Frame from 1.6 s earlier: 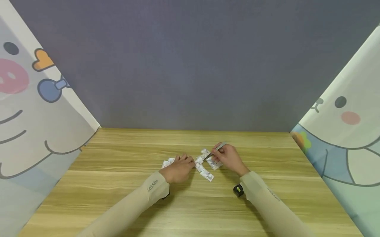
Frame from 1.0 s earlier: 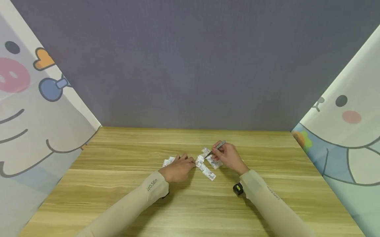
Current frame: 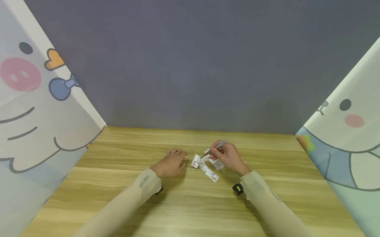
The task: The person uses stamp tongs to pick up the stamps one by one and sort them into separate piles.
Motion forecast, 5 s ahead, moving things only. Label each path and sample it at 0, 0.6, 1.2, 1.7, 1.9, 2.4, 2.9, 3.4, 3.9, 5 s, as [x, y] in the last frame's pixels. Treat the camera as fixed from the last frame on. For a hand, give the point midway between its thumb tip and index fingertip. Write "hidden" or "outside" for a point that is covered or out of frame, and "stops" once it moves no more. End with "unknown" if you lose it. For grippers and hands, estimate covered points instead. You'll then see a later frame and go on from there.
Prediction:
metal stamp tongs: [213, 149] [187, 149] [197, 146] [217, 145] [222, 145] [229, 150] [238, 153] [235, 154] [230, 152] [241, 150]
white postage stamp: [196, 161] [173, 164] [175, 163] hidden hidden hidden [174, 162] stops
pinkish postage stamp: [218, 166] [218, 166] [218, 166] [218, 166] [218, 166] [218, 166] [221, 165] [215, 163] [214, 163] [224, 161]
left hand: [186, 161] [166, 159] [175, 159] [187, 160] [190, 163] [198, 168] [210, 170] [207, 171] [207, 172] [213, 167]
right hand: [210, 152] [184, 152] [194, 149] [215, 148] [219, 149] [228, 152] [236, 156] [233, 155] [229, 154] [240, 151]

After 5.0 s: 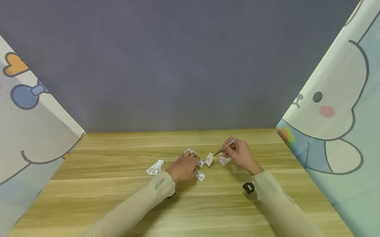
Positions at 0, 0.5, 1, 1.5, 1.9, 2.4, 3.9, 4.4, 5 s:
metal stamp tongs: [225, 147] [239, 146] [239, 148] [229, 149] [212, 155] [211, 154] [213, 156] [216, 154] [201, 149]
pinkish postage stamp: [209, 159] [224, 159] stops
white postage stamp: [200, 176] [200, 176] [200, 176] [200, 176] [199, 175] [196, 173] [200, 172] [201, 169] [186, 164]
white postage stamp: hidden hidden hidden [191, 169] [191, 165] [191, 162] [195, 161] stops
left hand: [199, 167] [197, 166] [195, 166] [189, 168] [190, 178] [191, 175] [192, 178] [191, 173] [173, 165]
right hand: [224, 148] [238, 147] [239, 149] [226, 152] [210, 159] [209, 158] [211, 160] [214, 158] [199, 152]

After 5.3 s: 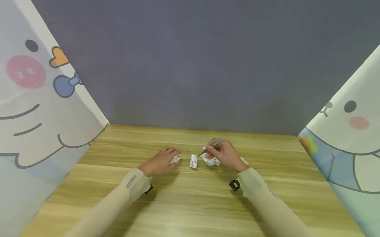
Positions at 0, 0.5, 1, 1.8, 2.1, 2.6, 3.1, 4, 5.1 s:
metal stamp tongs: [209, 147] [189, 148] [198, 146] [226, 151] [229, 152] [229, 153] [231, 151] [230, 150] [236, 148]
white postage stamp: [194, 161] [175, 163] [175, 163] stops
white postage stamp: [211, 161] [211, 161] [211, 161] [211, 161] [211, 161] [213, 161] [213, 161] [214, 161] [220, 158]
left hand: [179, 160] [169, 159] [177, 159] [204, 166] [208, 167] [207, 170] [206, 168] [207, 171] [209, 163]
right hand: [206, 150] [186, 150] [196, 148] [224, 153] [228, 154] [227, 155] [231, 151] [229, 152] [234, 149]

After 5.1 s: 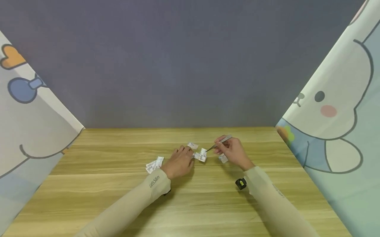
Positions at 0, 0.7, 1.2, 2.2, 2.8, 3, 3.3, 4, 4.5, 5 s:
metal stamp tongs: [218, 144] [240, 146] stops
white postage stamp: [202, 155] [223, 156] stops
left hand: [193, 161] [208, 160] [205, 160] [214, 166] [220, 168] stops
right hand: [216, 145] [238, 147] [243, 148] [240, 148] stops

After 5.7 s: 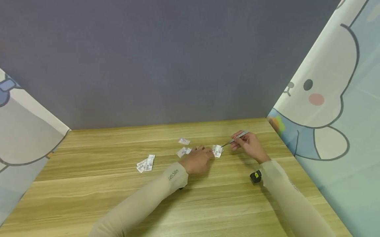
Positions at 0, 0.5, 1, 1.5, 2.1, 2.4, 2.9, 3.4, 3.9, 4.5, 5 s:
metal stamp tongs: [234, 140] [228, 139] [206, 139] [186, 142] [163, 144] [161, 145] [181, 138] [198, 138] [202, 141] stops
white postage stamp: [217, 151] [212, 153] [191, 155] [172, 159] [149, 162] [147, 164] hidden hidden hidden hidden [148, 159]
left hand: [211, 162] [202, 151] [181, 152] [162, 156] [142, 160] [142, 162] [157, 159] [175, 161] [177, 162] [178, 161] [179, 165]
right hand: [235, 139] [228, 139] [205, 140] [184, 144] [160, 145] [158, 147] [179, 140] [196, 140] [199, 144] stops

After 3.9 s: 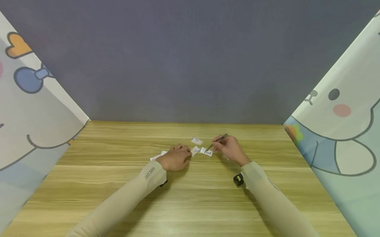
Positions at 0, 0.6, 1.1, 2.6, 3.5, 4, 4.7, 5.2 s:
metal stamp tongs: [216, 143] [216, 142] [215, 143] [208, 142] [209, 142] [209, 142] [210, 142] [216, 141]
right hand: [214, 145] [213, 144] [213, 143] [206, 143] [206, 144] [206, 144] [207, 143] [212, 143]

